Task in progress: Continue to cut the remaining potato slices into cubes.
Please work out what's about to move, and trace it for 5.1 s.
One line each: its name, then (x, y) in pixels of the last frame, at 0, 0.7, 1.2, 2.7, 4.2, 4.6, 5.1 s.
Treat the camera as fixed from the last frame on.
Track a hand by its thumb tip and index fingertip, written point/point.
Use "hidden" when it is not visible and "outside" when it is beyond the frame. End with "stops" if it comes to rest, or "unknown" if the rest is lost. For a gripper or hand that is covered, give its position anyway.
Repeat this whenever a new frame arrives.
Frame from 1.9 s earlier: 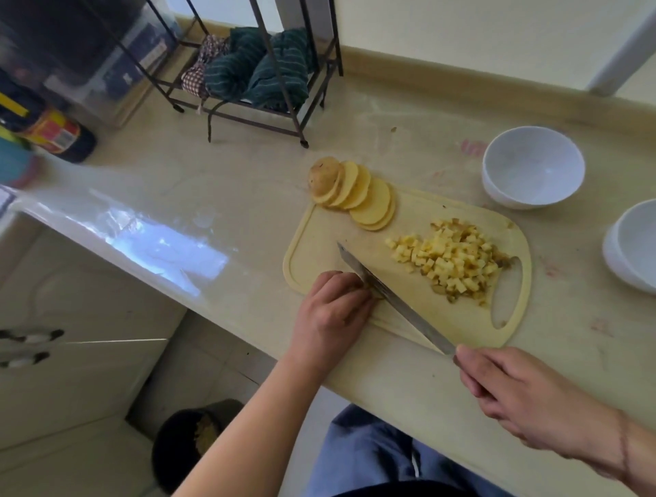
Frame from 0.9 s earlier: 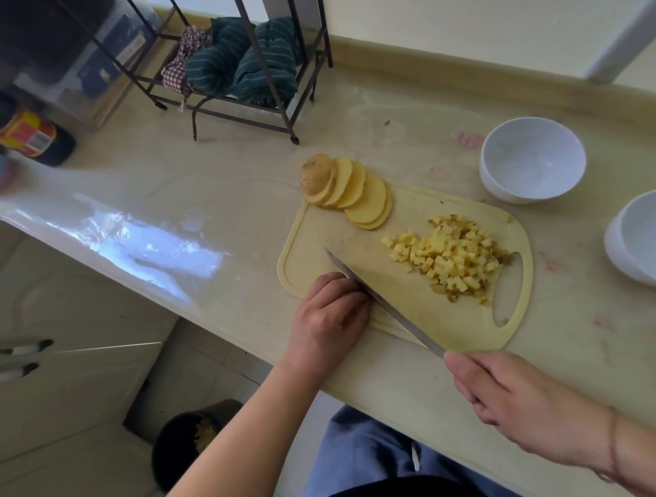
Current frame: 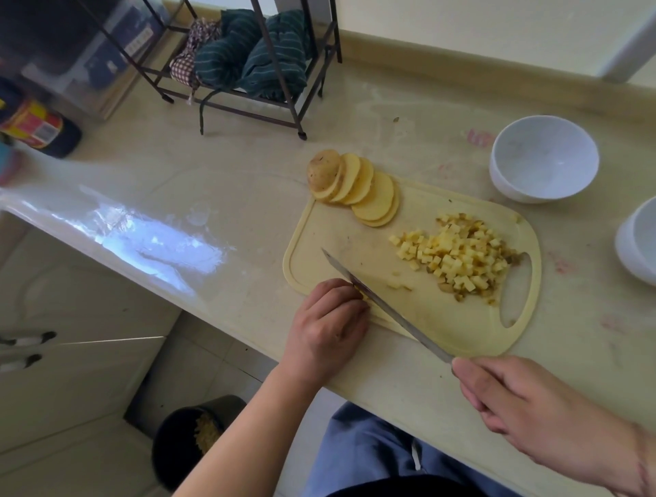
cleaver with wooden handle: (408, 326) (392, 314) (444, 293) (543, 322) (492, 308) (487, 310) (480, 311)
left hand: (359, 299)/(357, 301) (357, 295)/(359, 295) (359, 300)/(356, 299) (394, 239)/(398, 241) (379, 225)/(400, 181) (373, 216)/(403, 186) (371, 224)/(406, 199)
right hand: (450, 363)/(488, 405) (435, 349)/(470, 388) (490, 321)/(510, 379) outside/(616, 379) (625, 457)/(570, 384) unknown

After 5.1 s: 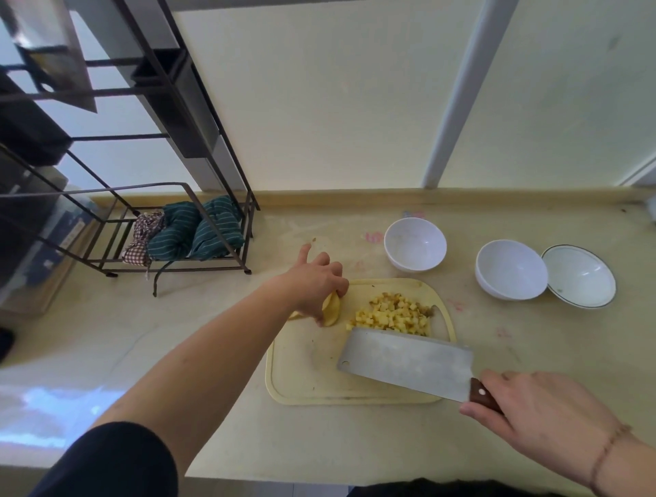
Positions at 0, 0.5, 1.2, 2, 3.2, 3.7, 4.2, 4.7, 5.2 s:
cleaver with wooden handle: (421, 366) (449, 359) (470, 345) (432, 343) (398, 369) (403, 367) (379, 356) (385, 367) (400, 372)
stacked potato slices for cutting: (328, 306) (340, 304) (356, 288) (315, 292) (362, 383) stops
single oval potato slice: (333, 313) (352, 312) (333, 300) (340, 296) stops
left hand: (326, 323)/(343, 295) (351, 292)/(350, 287) (340, 275)/(353, 276) (309, 304)/(290, 284) (373, 384)/(357, 370) stops
right hand: (507, 432)/(486, 397) (504, 410)/(542, 423) (523, 400)/(542, 412) (467, 368)/(487, 418) (440, 379)/(457, 389) (449, 375)/(460, 392) (413, 359)/(449, 379) (426, 377)/(450, 385) (444, 380)/(459, 393)

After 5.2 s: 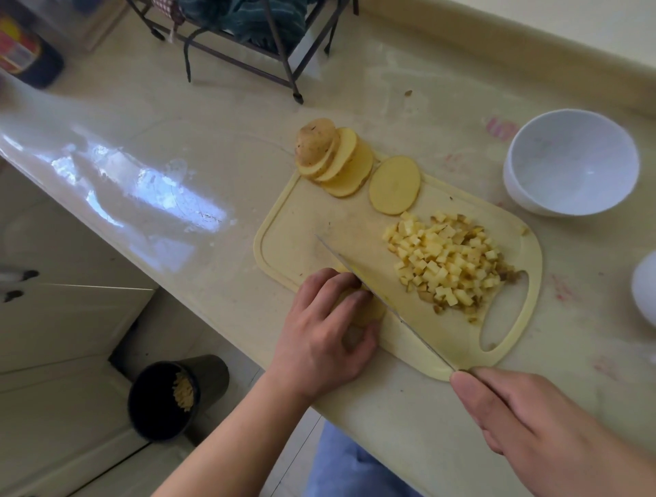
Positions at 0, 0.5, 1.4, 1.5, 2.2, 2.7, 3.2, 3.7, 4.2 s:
cleaver with wooden handle: (408, 326) (390, 307) (401, 333) (398, 329) (383, 310) (386, 331) (372, 315) (371, 311) (373, 298)
left hand: (368, 312)/(361, 287) (369, 311)/(361, 287) (361, 308)/(356, 290) (360, 309)/(356, 291) (360, 312)/(353, 296) (358, 309)/(351, 299) (357, 310)/(352, 298) (354, 314)/(349, 300) (361, 308)/(347, 296)
right hand: (470, 390)/(477, 403) (432, 350)/(464, 391) (459, 400)/(469, 420) (445, 386)/(462, 413) (430, 366)/(457, 402) (434, 394)/(458, 412) (416, 367)/(443, 405) (418, 361)/(438, 386) (414, 341)/(451, 388)

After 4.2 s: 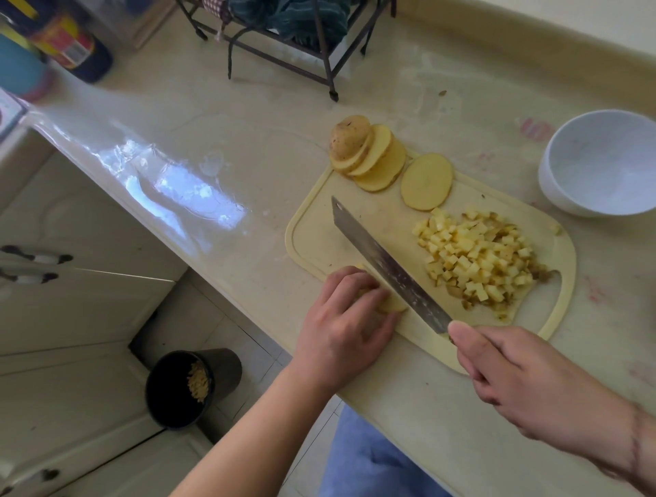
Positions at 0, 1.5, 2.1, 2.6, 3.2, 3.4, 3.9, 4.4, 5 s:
cleaver with wooden handle: (407, 287) (401, 288) (416, 325) (384, 290) (397, 311) (394, 312) (407, 363) (377, 347) (364, 330)
stacked potato slices for cutting: (383, 297) (377, 294) (375, 295) (375, 295) (369, 300) (370, 300) (388, 318) (380, 305) (385, 277)
left hand: (388, 300)/(375, 288) (378, 295)/(370, 296) (372, 299)/(374, 295) (373, 295)/(372, 297) (366, 308)/(365, 307) (363, 306)/(363, 306) (377, 335)/(379, 289) (376, 315)/(395, 283) (374, 289)/(387, 259)
right hand: (449, 328)/(483, 378) (444, 325)/(483, 373) (469, 380)/(498, 403) (426, 326)/(474, 366) (440, 353)/(485, 400) (442, 364)/(477, 399) (462, 441)/(466, 405) (399, 410)/(427, 367) (380, 417)/(420, 368)

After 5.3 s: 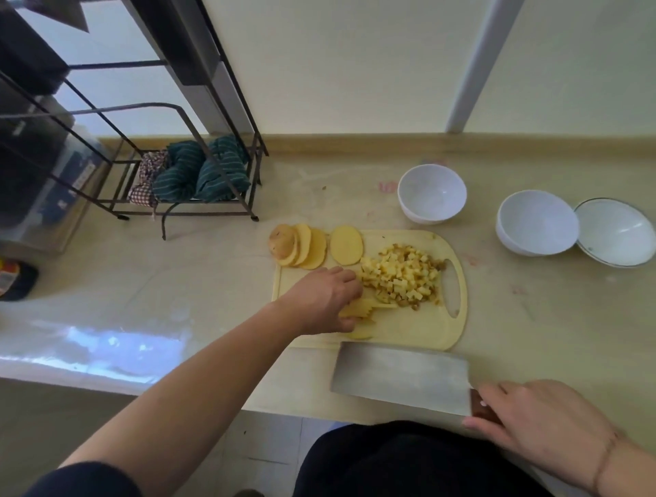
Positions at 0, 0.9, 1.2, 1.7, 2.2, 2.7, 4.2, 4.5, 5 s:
cleaver with wooden handle: (415, 379) (445, 355) (435, 351) (424, 344) (425, 340) (446, 337) (395, 322) (402, 318) (444, 284)
stacked potato slices for cutting: (358, 313) (356, 320) (357, 320) (355, 320) (365, 318) hidden (357, 315) (360, 316) (377, 286)
left hand: (351, 322)/(349, 299) (352, 346)/(348, 308) (357, 332)/(350, 294) (358, 335)/(352, 296) (370, 335)/(371, 303) (384, 311)/(384, 308) (368, 324)/(346, 304) (370, 321)/(346, 302) (380, 272)/(372, 272)
right hand: (462, 403)/(499, 411) (475, 392)/(505, 428) (465, 385)/(489, 424) (451, 378)/(471, 417) (451, 375)/(476, 419) (472, 374)/(492, 419) (424, 344)/(448, 378) (433, 334)/(463, 364) (488, 300)/(508, 336)

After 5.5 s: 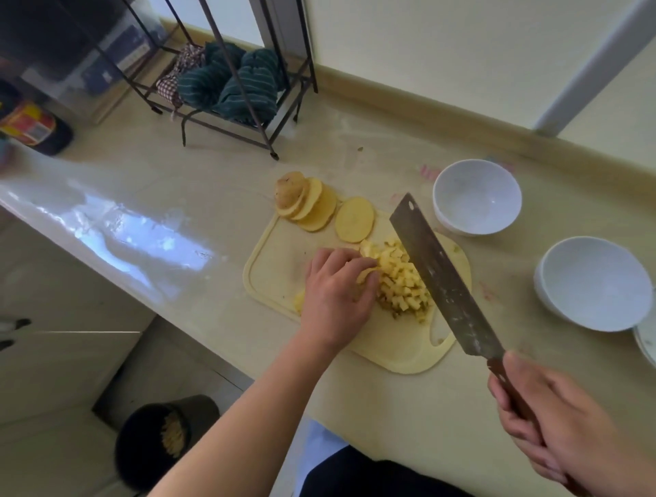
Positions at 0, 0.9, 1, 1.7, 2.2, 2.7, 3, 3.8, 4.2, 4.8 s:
cleaver with wooden handle: (459, 302) (355, 309) (357, 309) (360, 321) (346, 304) (357, 311) (357, 326) (350, 310) (351, 317) (362, 341)
stacked potato slices for cutting: (361, 281) (329, 293) (327, 293) (327, 296) (325, 301) (326, 294) (327, 301) (322, 302) stops
left hand: (374, 269)/(370, 262) (330, 292)/(325, 286) (331, 293)/(326, 286) (327, 291)/(326, 288) (327, 292)/(326, 289) (326, 298)/(322, 299) (322, 298)/(322, 296) (323, 296)/(323, 298) (319, 302)/(316, 302) (318, 303)/(318, 302)
right hand: (511, 369)/(508, 415) (379, 345)/(406, 385) (381, 344)/(408, 384) (386, 360)/(417, 392) (370, 334)/(400, 378) (386, 346)/(415, 389) (384, 367)/(416, 392) (377, 339)/(404, 381) (382, 351)/(411, 396) (391, 381)/(426, 404)

